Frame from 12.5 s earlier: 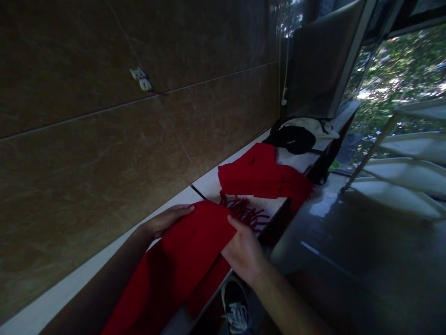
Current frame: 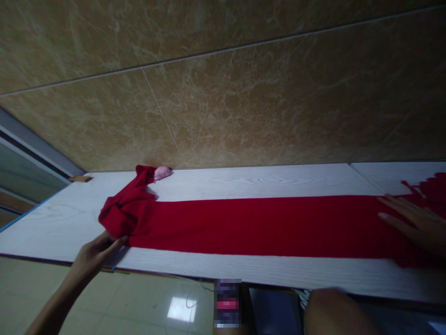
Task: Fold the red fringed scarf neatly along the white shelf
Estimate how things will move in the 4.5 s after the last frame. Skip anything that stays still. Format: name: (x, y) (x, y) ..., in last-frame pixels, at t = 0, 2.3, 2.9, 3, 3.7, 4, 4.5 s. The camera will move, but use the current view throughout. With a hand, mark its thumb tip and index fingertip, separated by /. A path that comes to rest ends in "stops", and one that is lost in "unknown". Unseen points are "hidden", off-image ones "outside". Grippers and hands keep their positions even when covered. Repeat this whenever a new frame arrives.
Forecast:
red fringed scarf: (254, 226) (230, 225) (230, 225) (230, 225) (244, 228) (250, 225) (263, 224)
left hand: (121, 239)/(125, 239) (202, 219)/(212, 208) (187, 224)/(195, 208) unknown

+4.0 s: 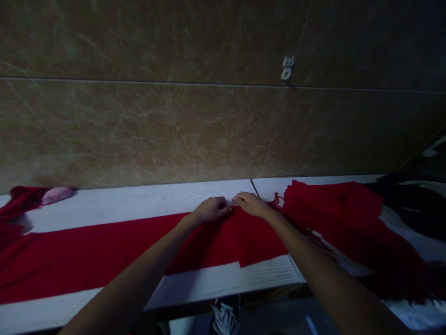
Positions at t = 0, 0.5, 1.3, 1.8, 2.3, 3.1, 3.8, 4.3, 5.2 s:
red fringed scarf: (129, 247) (128, 245) (167, 258) (166, 258) (121, 249) (121, 249) (121, 249) (135, 239) (133, 251)
left hand: (231, 210)/(224, 211) (236, 209)/(225, 216) (227, 223)/(232, 228) (228, 226)/(230, 232) (189, 234)/(193, 217) (200, 209)/(201, 209) (230, 207)/(227, 211) (232, 208)/(226, 212) (236, 241)/(236, 218)
right hand: (232, 199)/(232, 206) (230, 197)/(237, 211) (227, 206)/(241, 213) (228, 199)/(243, 211) (256, 217)/(253, 207) (266, 207)/(260, 199) (262, 260)/(252, 247) (256, 258)/(247, 249) (244, 227)/(245, 211)

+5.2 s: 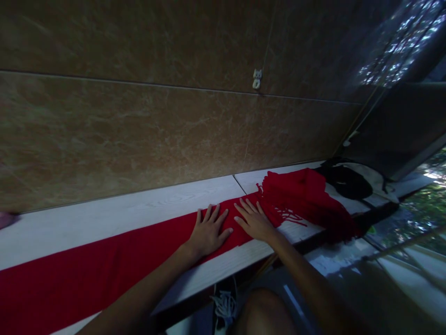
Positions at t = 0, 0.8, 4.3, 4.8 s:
red fringed scarf: (129, 262) (129, 262) hidden (91, 278)
left hand: (232, 229)/(227, 210) outside unknown
right hand: (236, 216)/(234, 203) (227, 218)/(227, 204) (244, 218)/(245, 207) outside/(125, 299)

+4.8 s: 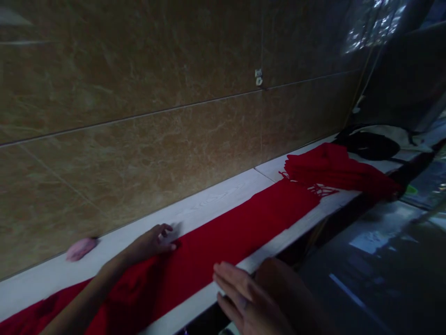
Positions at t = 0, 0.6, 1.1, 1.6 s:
red fringed scarf: (178, 270) (171, 265) (188, 244) (222, 210)
left hand: (171, 246)/(170, 236) (177, 240)/(176, 244) (190, 211)/(187, 219) (232, 175)/(225, 183)
right hand: (240, 290)/(222, 268) (179, 299)/(182, 298) (209, 270)/(197, 261) (274, 195)/(256, 192)

